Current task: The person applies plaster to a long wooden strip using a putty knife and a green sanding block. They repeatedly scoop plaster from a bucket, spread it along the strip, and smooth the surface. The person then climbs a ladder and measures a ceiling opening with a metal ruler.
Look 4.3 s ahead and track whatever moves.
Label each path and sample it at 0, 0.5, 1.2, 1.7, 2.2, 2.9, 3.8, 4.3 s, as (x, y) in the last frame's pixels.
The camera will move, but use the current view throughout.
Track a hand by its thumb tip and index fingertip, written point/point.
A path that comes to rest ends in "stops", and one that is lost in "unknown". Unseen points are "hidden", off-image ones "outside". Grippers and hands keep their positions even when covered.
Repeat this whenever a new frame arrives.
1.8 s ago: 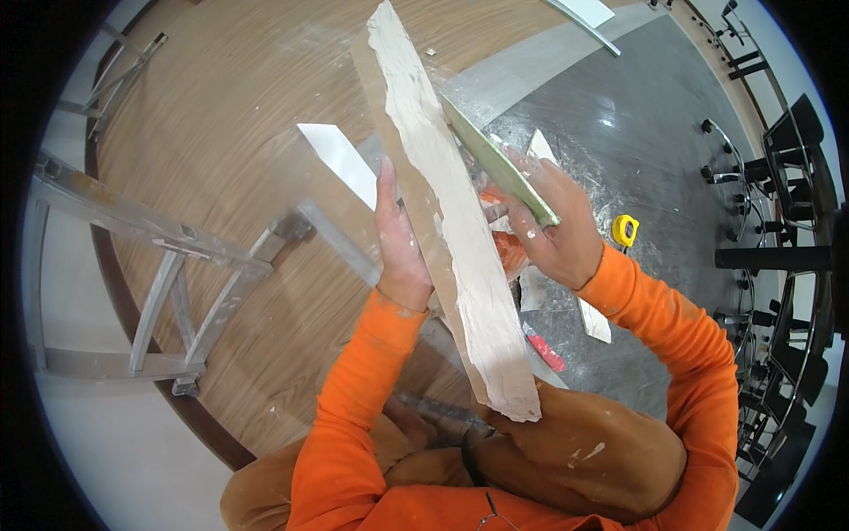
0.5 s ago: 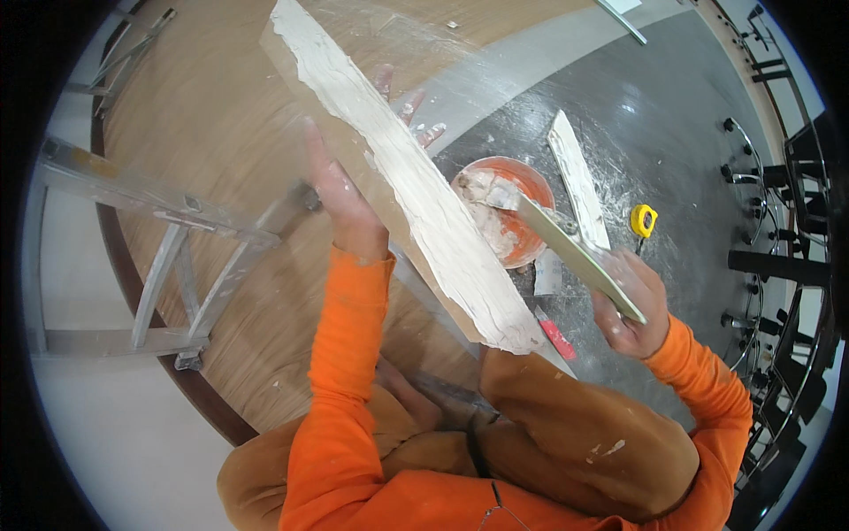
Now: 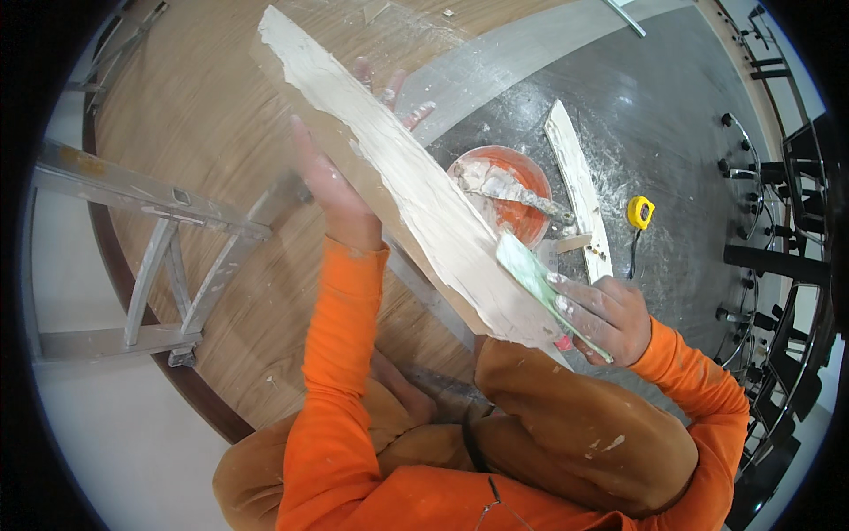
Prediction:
long plaster-coated board strip: (405, 186) (357, 162) (395, 196) (396, 169) (417, 176) (567, 118) (554, 81) (561, 78)
green flat plastic scraper: (544, 289) (584, 235) (523, 203) (524, 229) (543, 224) stops
left hand: (288, 116)/(333, 65) (262, 116)/(327, 60) (336, 107)/(382, 90) (321, 103)/(381, 74) (345, 95)/(393, 70) (487, 92)/(523, 69) (539, 89)/(543, 69) (505, 67)/(519, 54)
right hand: (577, 329)/(555, 299) (604, 280)/(591, 235) (550, 210)/(548, 189) (560, 239)/(564, 221) (592, 274)/(593, 265) (608, 207)/(601, 169) (619, 246)/(620, 240) (493, 286)/(493, 270)

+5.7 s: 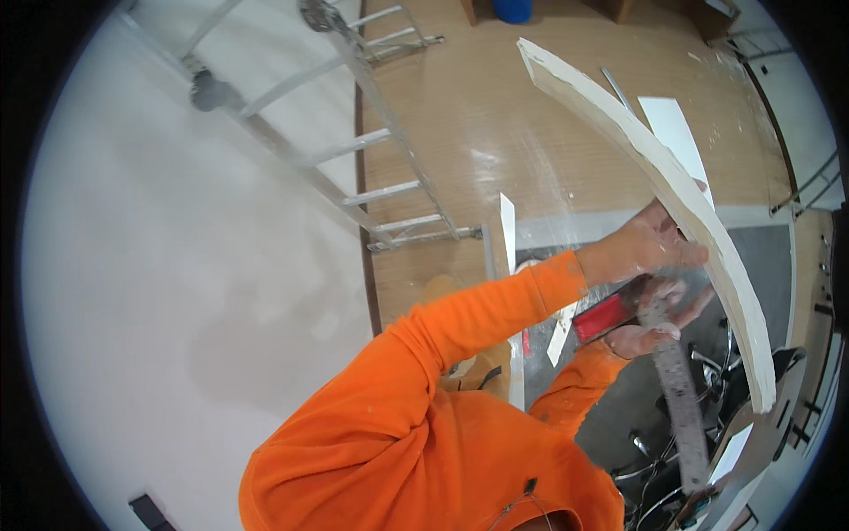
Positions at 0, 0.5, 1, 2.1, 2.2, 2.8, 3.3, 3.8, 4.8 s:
long plaster-coated board strip: (683, 199) outside hidden hidden hidden hidden hidden hidden hidden
steel try square with red handle: (663, 339) (634, 121) hidden hidden hidden hidden hidden hidden hidden
right hand: (679, 336)/(701, 275) outside unknown

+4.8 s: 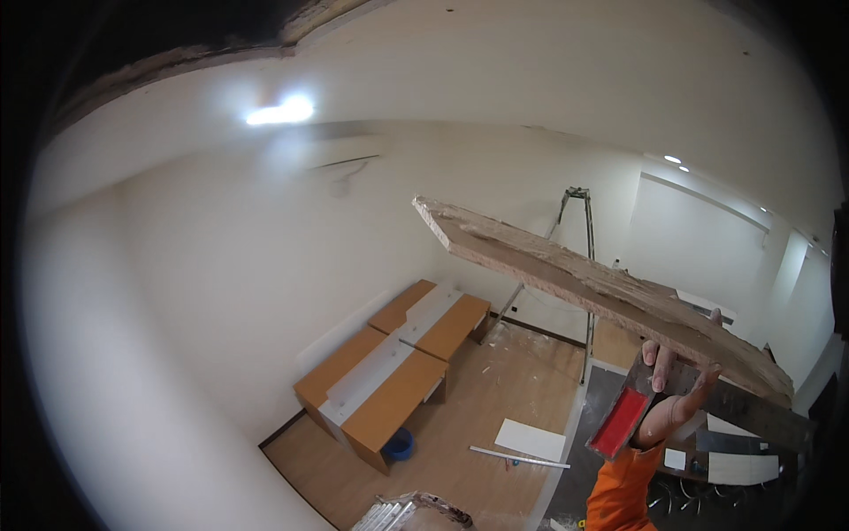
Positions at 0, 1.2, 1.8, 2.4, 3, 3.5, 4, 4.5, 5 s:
long plaster-coated board strip: (617, 299) (802, 391) hidden hidden hidden hidden hidden hidden hidden
left hand: outside (506, 462)/(535, 302) outside/(497, 296) (449, 508)/(495, 293) outside/(495, 290) outside/(500, 302) unknown

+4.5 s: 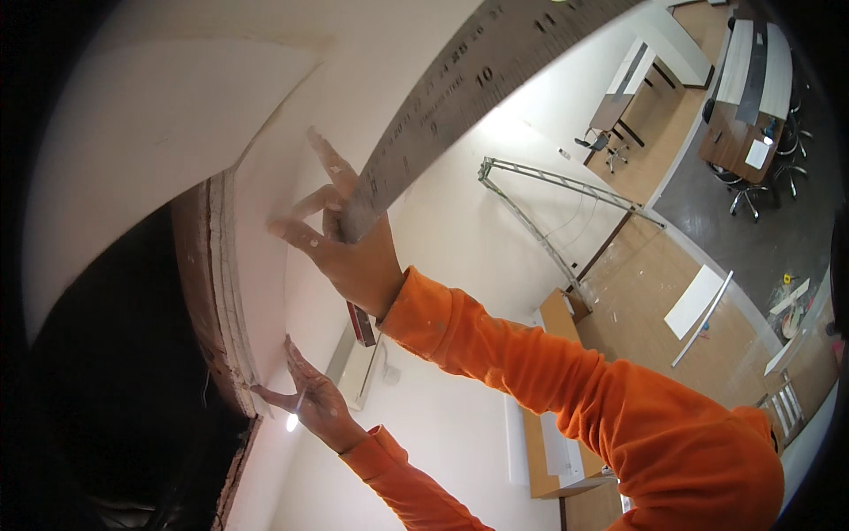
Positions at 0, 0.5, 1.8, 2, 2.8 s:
long plaster-coated board strip: (263, 239) (265, 233) (239, 430) (251, 444) (258, 444)
steel try square with red handle: (405, 146) (402, 130) (277, 408) (286, 416) (289, 437)
left hand: (286, 373)/(252, 372) (265, 389)/(288, 347) (237, 480)/(261, 437) (242, 487)/(259, 447) (264, 459)/(277, 465)
right hand: (273, 230)/(313, 145) (294, 219)/(315, 149) (249, 404)/(232, 368) (253, 406)/(238, 377) (251, 421)/(244, 398)

